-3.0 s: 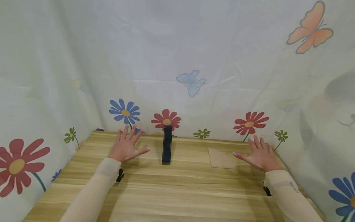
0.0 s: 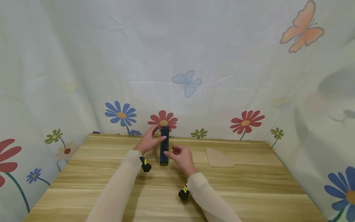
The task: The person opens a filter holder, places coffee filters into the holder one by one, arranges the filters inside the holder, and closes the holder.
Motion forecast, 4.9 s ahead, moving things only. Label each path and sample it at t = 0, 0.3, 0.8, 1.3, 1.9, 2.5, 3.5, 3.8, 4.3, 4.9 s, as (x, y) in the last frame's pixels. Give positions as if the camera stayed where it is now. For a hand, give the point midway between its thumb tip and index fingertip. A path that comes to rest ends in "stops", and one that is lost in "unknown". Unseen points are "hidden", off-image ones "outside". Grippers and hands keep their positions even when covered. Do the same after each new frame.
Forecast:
black filter holder with translucent hinged lid: (164, 146) (164, 146) (164, 146) (164, 146) (164, 146) (166, 147) (174, 157) (177, 160) (177, 165) (177, 167)
left hand: (166, 130) (167, 129) (169, 131) (172, 133) (172, 133) (173, 134) (175, 150) (176, 157) (177, 165) (177, 167)
right hand: (171, 148) (169, 147) (165, 147) (165, 148) (164, 149) (168, 151) (179, 159) (183, 164) (183, 169) (183, 170)

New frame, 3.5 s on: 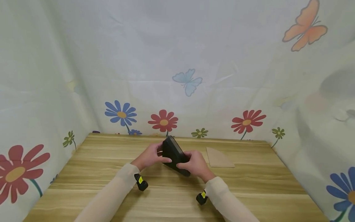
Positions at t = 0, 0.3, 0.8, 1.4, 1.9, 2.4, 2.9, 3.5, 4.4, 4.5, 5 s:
black filter holder with translucent hinged lid: (175, 157) (177, 160) (178, 165) (178, 167) (178, 171) (177, 173) (177, 173) (177, 173) stops
left hand: (175, 150) (177, 157) (177, 165) (177, 167) (178, 172) stops
right hand: (180, 159) (183, 164) (184, 169) (184, 170) (184, 174) (183, 175) (183, 174) (184, 175) (163, 162) stops

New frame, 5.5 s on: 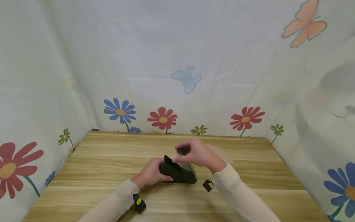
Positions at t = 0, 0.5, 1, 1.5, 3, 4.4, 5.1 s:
brown paper coffee filter: (222, 154) (222, 154) (222, 154) (222, 154) (222, 154) (222, 154) (214, 148)
right hand: (176, 155) (192, 152) (207, 153) (214, 155) (218, 151) stops

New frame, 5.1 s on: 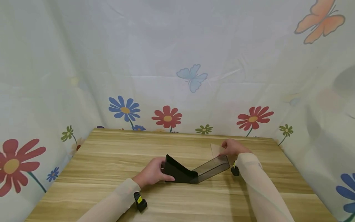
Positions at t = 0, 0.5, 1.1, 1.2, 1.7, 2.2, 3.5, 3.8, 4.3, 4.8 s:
right hand: (222, 150) (223, 150) (222, 150) (222, 150) (222, 150) (222, 149) (223, 151) (225, 150) (230, 147) (229, 143)

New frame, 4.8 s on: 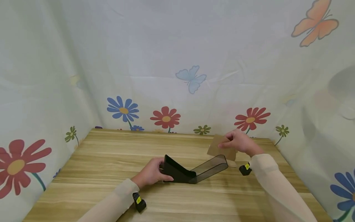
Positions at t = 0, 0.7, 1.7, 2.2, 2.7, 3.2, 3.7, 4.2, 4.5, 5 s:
brown paper coffee filter: (222, 149) (207, 146) (189, 157) (185, 161) (182, 165) (180, 166) stops
right hand: (227, 144) (213, 143) (195, 153) (186, 160) (186, 164) (184, 167) (181, 170) (180, 172) stops

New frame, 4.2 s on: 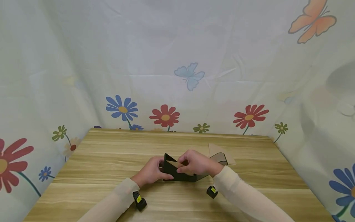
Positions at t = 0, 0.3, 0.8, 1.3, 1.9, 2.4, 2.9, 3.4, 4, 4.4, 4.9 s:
right hand: (180, 170) (179, 171) (179, 171) (184, 165) (201, 146) (216, 139) (220, 147) (221, 148) (222, 152) (220, 150) (219, 149)

